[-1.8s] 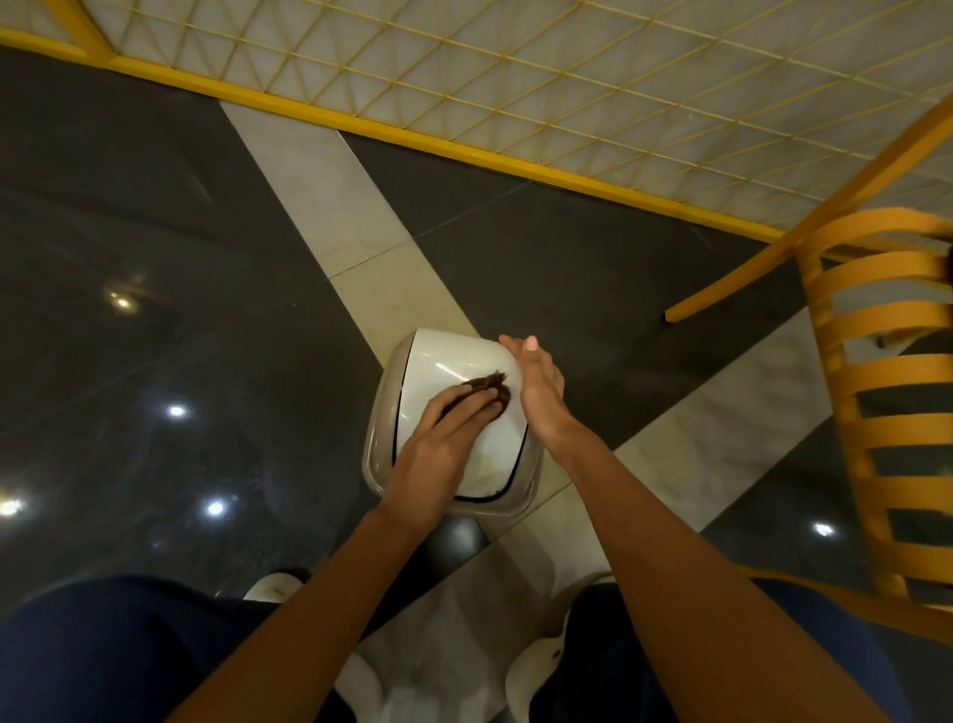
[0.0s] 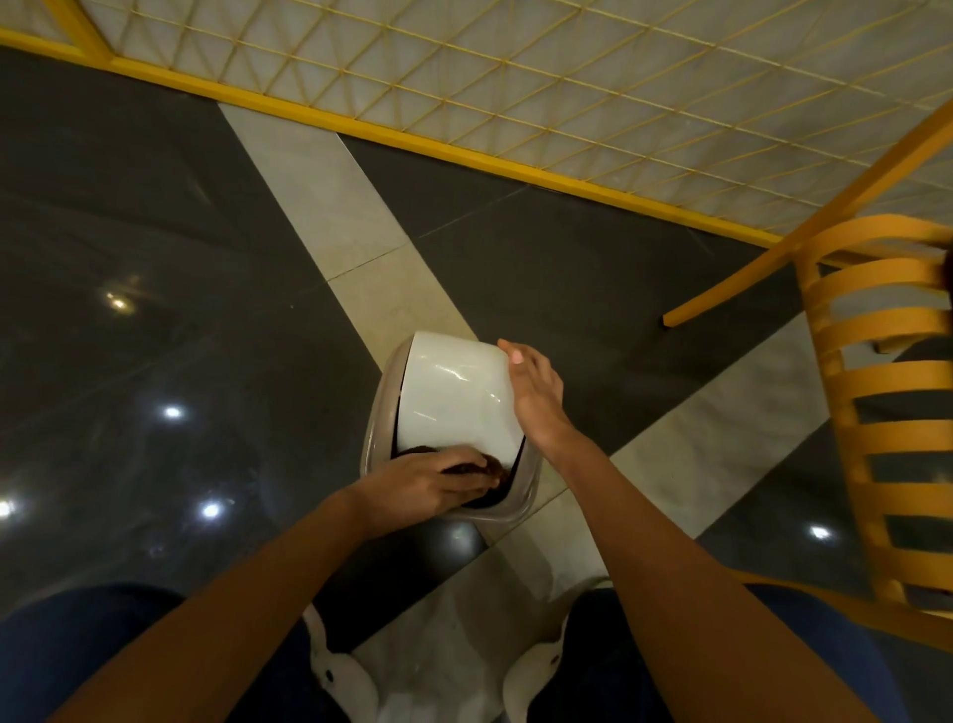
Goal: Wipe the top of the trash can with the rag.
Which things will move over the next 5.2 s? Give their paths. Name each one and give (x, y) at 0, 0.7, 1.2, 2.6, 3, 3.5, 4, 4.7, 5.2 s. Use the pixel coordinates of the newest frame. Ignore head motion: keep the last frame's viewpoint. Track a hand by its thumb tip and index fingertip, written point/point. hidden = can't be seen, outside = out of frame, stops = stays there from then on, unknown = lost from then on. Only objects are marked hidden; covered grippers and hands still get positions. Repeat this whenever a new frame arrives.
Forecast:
dark brown rag: (465, 473) (450, 468) (441, 471) (454, 389) (455, 397) (436, 374) (414, 394) (398, 464) (403, 364)
left hand: (433, 535)/(463, 510) (407, 510)/(449, 494) (407, 505)/(443, 484) (460, 359)/(459, 316) (466, 364)/(466, 324) (425, 328)/(433, 312) (402, 354)/(405, 332) (372, 434)/(363, 410) (412, 320)/(423, 312)
right hand: (518, 349)/(500, 336) (506, 361)/(499, 339) (504, 362)/(497, 341) (503, 362)/(498, 342) stops

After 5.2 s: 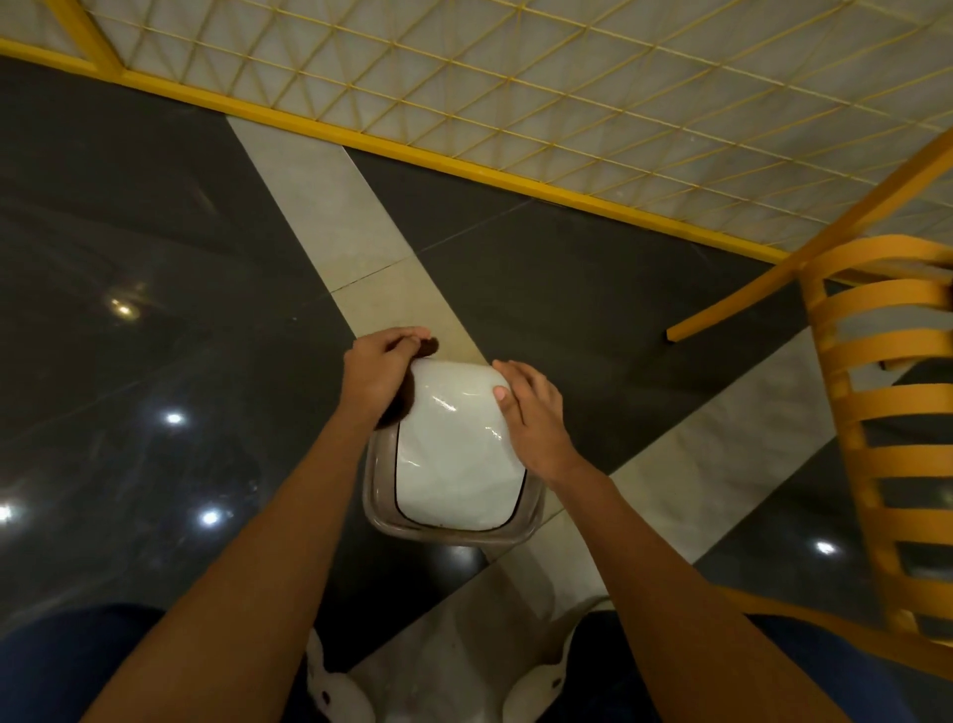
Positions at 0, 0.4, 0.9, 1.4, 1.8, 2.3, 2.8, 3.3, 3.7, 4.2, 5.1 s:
dark brown rag: (405, 382) (484, 415) (451, 392) (429, 406) (457, 402) (491, 397) (525, 393) (544, 419) (531, 506) (482, 527) (465, 513)
left hand: (414, 337)/(426, 329) (507, 333)/(501, 316) (406, 361)/(401, 355) (402, 368)/(392, 361) (400, 367)/(396, 361) (397, 364)/(398, 358) (398, 364)/(404, 360) (416, 352)/(401, 348) stops
right hand: (500, 385)/(495, 361) (506, 381)/(507, 352) (463, 343)/(479, 306) (395, 348)/(403, 350) (400, 350)/(414, 346) (488, 356)/(490, 354) (530, 355)/(532, 351) (553, 391)/(562, 370) (539, 503)/(562, 476) (471, 529)/(473, 506) (480, 534)/(462, 510)

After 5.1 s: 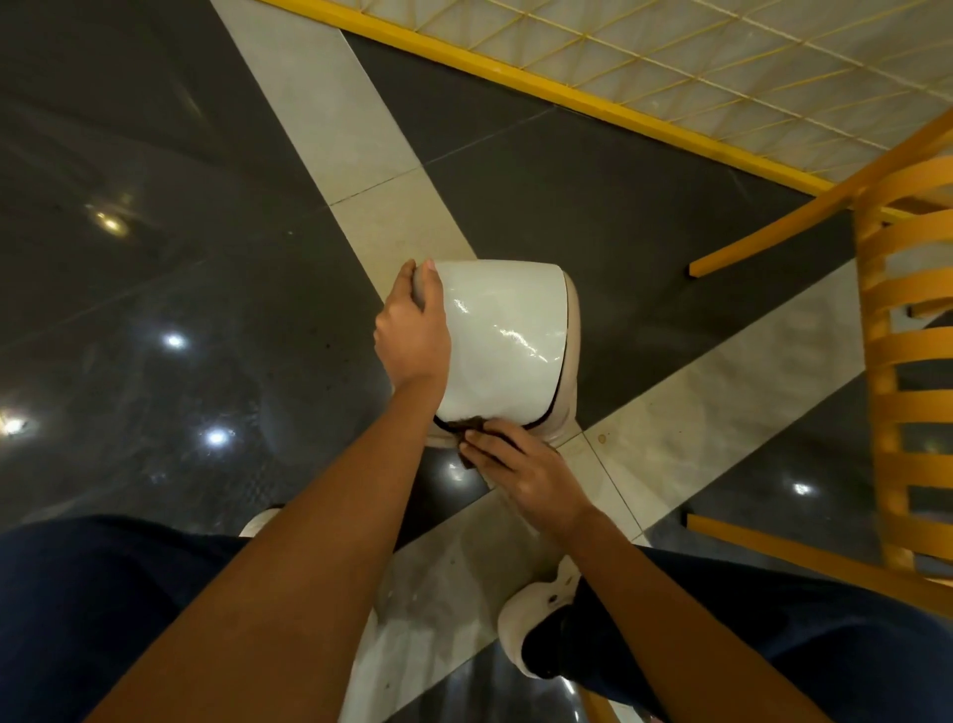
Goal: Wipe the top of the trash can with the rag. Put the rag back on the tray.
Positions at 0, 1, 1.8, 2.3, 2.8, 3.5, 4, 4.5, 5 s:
dark brown rag: (474, 440) (500, 444) (516, 442) (442, 431) (497, 441) (444, 415) (526, 291) (554, 293) (635, 179)
left hand: (425, 267)/(413, 261) (428, 265)/(422, 263) (430, 266)/(424, 263) (429, 266)/(422, 261) (431, 267)/(426, 262) (433, 266)/(426, 264) (433, 266)/(423, 262) (432, 265)/(423, 259) (550, 116)/(557, 166)
right hand: (487, 461)/(470, 436) (523, 494)/(490, 458) (526, 476)/(503, 463) (451, 473)/(433, 465) (510, 478)/(488, 470) (479, 459)/(452, 438) (529, 286)/(535, 249) (574, 269)/(558, 250) (666, 125)/(687, 75)

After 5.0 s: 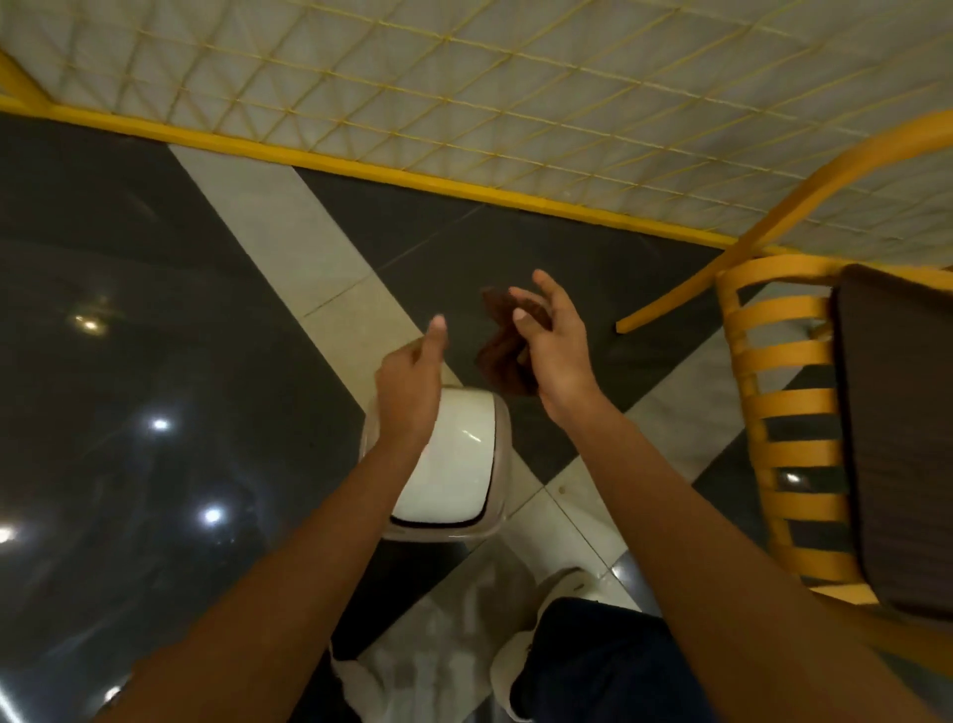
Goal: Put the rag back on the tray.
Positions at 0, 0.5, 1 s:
dark brown rag: (509, 346) (803, 312) outside
left hand: (439, 322)/(454, 341) (845, 281)/(806, 269) outside/(925, 372)
right hand: (520, 314)/(533, 272) (843, 276)/(810, 277) outside

